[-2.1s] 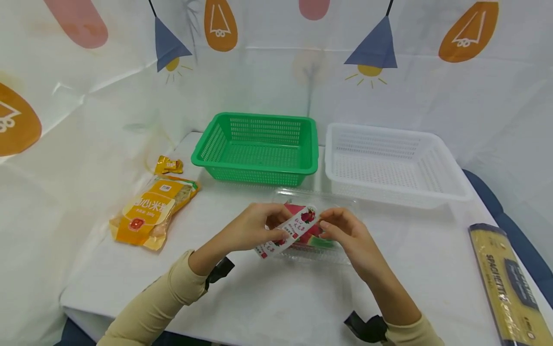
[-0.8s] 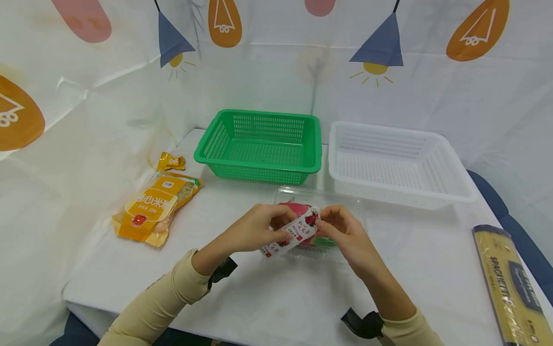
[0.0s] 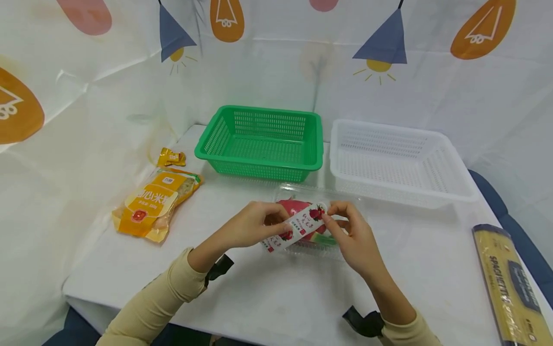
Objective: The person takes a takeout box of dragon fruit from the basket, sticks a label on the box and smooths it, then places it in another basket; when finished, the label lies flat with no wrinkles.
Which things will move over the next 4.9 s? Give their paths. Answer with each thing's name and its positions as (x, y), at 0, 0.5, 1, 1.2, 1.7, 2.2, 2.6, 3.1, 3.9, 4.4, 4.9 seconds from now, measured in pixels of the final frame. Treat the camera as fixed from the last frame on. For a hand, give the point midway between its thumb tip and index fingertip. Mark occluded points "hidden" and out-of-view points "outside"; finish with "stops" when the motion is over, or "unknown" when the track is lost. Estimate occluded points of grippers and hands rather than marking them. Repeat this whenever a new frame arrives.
white and red dragon fruit label sticker: (310, 217) (307, 218) (303, 219) (304, 221) (306, 220) (314, 225) (327, 218) (331, 221) (327, 225) stops
white backing strip with a spare label: (295, 228) (293, 229) (292, 226) (290, 223) (282, 219) (272, 212) (245, 211) (228, 223) (224, 228) stops
left hand: (292, 231) (294, 230) (291, 228) (289, 225) (280, 221) (267, 216) (243, 216) (227, 216) (213, 226) (251, 210) (301, 246)
right hand: (327, 218) (324, 223) (314, 236) (314, 238) (323, 235) (334, 229) (348, 222) (354, 221) (349, 224) (344, 223) (342, 220)

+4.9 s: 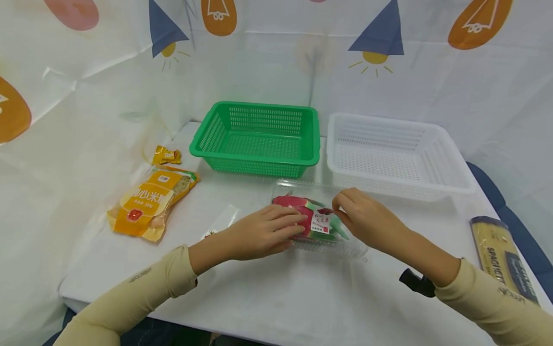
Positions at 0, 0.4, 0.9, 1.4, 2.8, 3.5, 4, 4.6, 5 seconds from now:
left hand: (298, 242) (307, 253) (307, 251) (307, 252) (308, 252) (307, 253) (307, 253) (309, 228) (316, 205)
right hand: (339, 216) (337, 217) (333, 211) (331, 211) (342, 199) (373, 204) (380, 213) (378, 222) (375, 228)

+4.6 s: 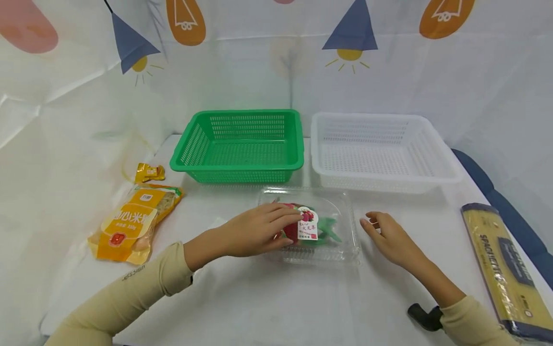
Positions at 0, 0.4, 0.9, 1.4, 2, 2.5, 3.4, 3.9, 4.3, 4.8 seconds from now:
left hand: (297, 234) (302, 210) (309, 178) (316, 164) (319, 156) (319, 153) (320, 151) (321, 156) stops
right hand: (368, 220) (366, 226) (361, 233) (358, 241) (353, 245) (351, 241) (349, 239) (343, 239) stops

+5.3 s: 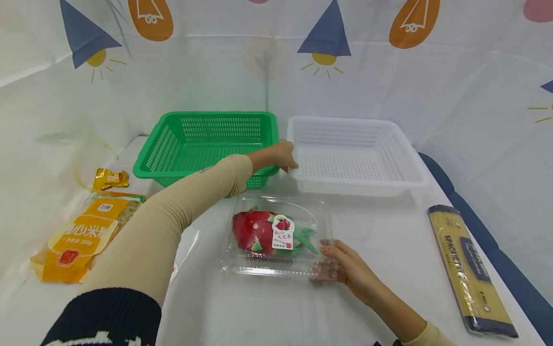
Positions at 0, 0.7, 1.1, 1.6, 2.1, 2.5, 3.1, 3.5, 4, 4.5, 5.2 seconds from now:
clear plastic takeout box of dragon fruit: (278, 235) (281, 240) (284, 242) (290, 243) (297, 241) (307, 238) (317, 235) (319, 233) (325, 229) (328, 224) (334, 220)
white and red dragon fruit label sticker: (283, 233) (286, 237) (288, 239) (294, 240) (302, 238) (311, 236) (323, 232) (325, 229) (331, 224) (334, 220) (340, 215)
right hand: (321, 251) (325, 254) (328, 256) (334, 256) (343, 256) (353, 254) (365, 251) (369, 248) (374, 244) (378, 240) (383, 234)

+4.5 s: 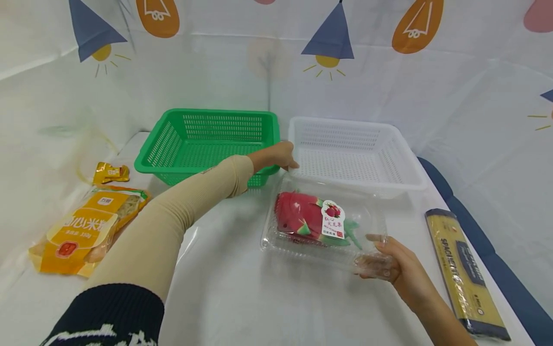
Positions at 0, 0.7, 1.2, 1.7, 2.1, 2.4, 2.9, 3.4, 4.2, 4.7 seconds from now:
clear plastic takeout box of dragon fruit: (327, 224) (333, 220) (336, 215) (339, 209) (341, 207) (345, 205) (349, 200) (353, 193) (354, 184) (352, 177)
white and red dragon fruit label sticker: (333, 220) (339, 215) (341, 209) (345, 204) (347, 201) (351, 198) (355, 193) (359, 187) (359, 177) (358, 170)
right hand: (375, 241) (381, 235) (383, 231) (388, 225) (390, 222) (394, 221) (398, 215) (402, 210) (399, 198) (397, 192)

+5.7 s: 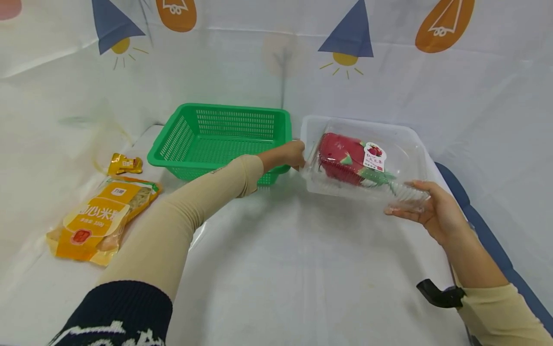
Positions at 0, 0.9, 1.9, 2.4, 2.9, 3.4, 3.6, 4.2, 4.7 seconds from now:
clear plastic takeout box of dragon fruit: (367, 166) (368, 160) (364, 154) (364, 149) (362, 150) (357, 154) (357, 154) (354, 158) (354, 160)
white and red dragon fruit label sticker: (374, 158) (373, 149) (369, 142) (369, 138) (366, 138) (358, 141) (358, 141) (354, 146) (353, 149)
right hand: (415, 178) (414, 169) (410, 162) (410, 156) (408, 151) (398, 149) (397, 148) (392, 150) (391, 153)

